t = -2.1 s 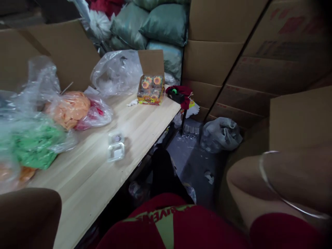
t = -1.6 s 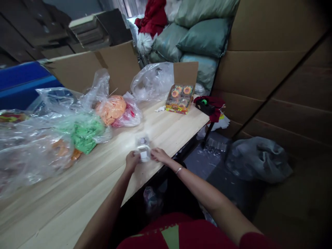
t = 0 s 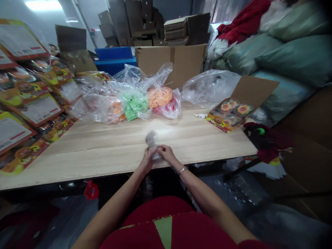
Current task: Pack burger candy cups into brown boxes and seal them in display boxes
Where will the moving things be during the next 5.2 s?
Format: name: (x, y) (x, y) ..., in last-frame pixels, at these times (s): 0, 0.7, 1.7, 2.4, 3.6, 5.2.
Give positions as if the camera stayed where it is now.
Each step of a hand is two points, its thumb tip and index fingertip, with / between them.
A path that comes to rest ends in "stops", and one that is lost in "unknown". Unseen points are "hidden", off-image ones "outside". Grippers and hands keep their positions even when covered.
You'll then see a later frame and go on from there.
stack of clear plastic clamshell cups: (153, 147) (142, 140) hidden (116, 147) (102, 156) (90, 154)
clear plastic clamshell cup: hidden hidden (168, 143) (168, 143) (168, 143) (175, 139)
left hand: (157, 148)/(155, 146) (143, 140)/(145, 138) unknown
right hand: (157, 150)/(157, 149) (155, 139)/(157, 137) (149, 140)/(150, 140) (128, 148)/(131, 146) (131, 145)/(130, 144) (157, 133)/(157, 134)

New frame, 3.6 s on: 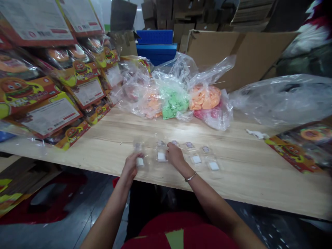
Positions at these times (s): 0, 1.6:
stack of clear plastic clamshell cups: (139, 156) (127, 149)
clear plastic clamshell cup: (211, 159) (227, 160)
right hand: (169, 150)/(167, 148) (208, 148)/(206, 148)

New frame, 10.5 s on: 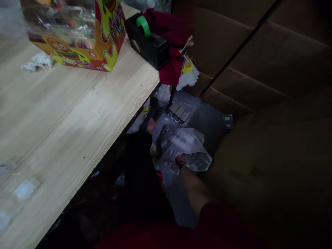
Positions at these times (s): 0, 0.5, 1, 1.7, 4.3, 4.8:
small stack of clear clamshell cups: hidden (186, 166) (138, 194) (11, 149) outside outside

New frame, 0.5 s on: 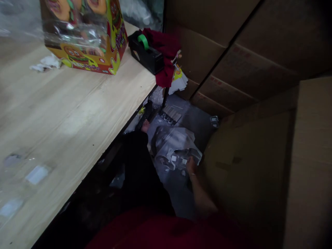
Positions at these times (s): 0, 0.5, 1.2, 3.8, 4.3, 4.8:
small stack of clear clamshell cups: (179, 160) (141, 170) (28, 135) outside outside outside
clear plastic clamshell cup: hidden hidden hidden (20, 112) outside outside
right hand: (186, 156)/(188, 156) (163, 153)/(161, 148) (14, 110)/(7, 106) (67, 101)/(67, 102) outside outside

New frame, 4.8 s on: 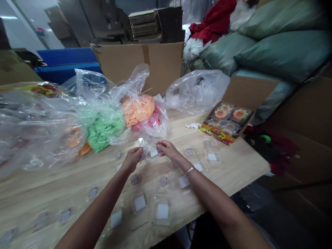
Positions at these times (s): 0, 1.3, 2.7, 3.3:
small stack of clear clamshell cups: (149, 149) (187, 129) (183, 134) (181, 136)
clear plastic clamshell cup: hidden (144, 145) (150, 144) (150, 144)
left hand: (147, 148)/(145, 150) (155, 153)/(153, 146) (184, 134)/(179, 134) (180, 142)/(179, 140)
right hand: (156, 145)/(156, 145) (191, 132)/(192, 132) (188, 135)/(186, 133) (197, 135)/(196, 131)

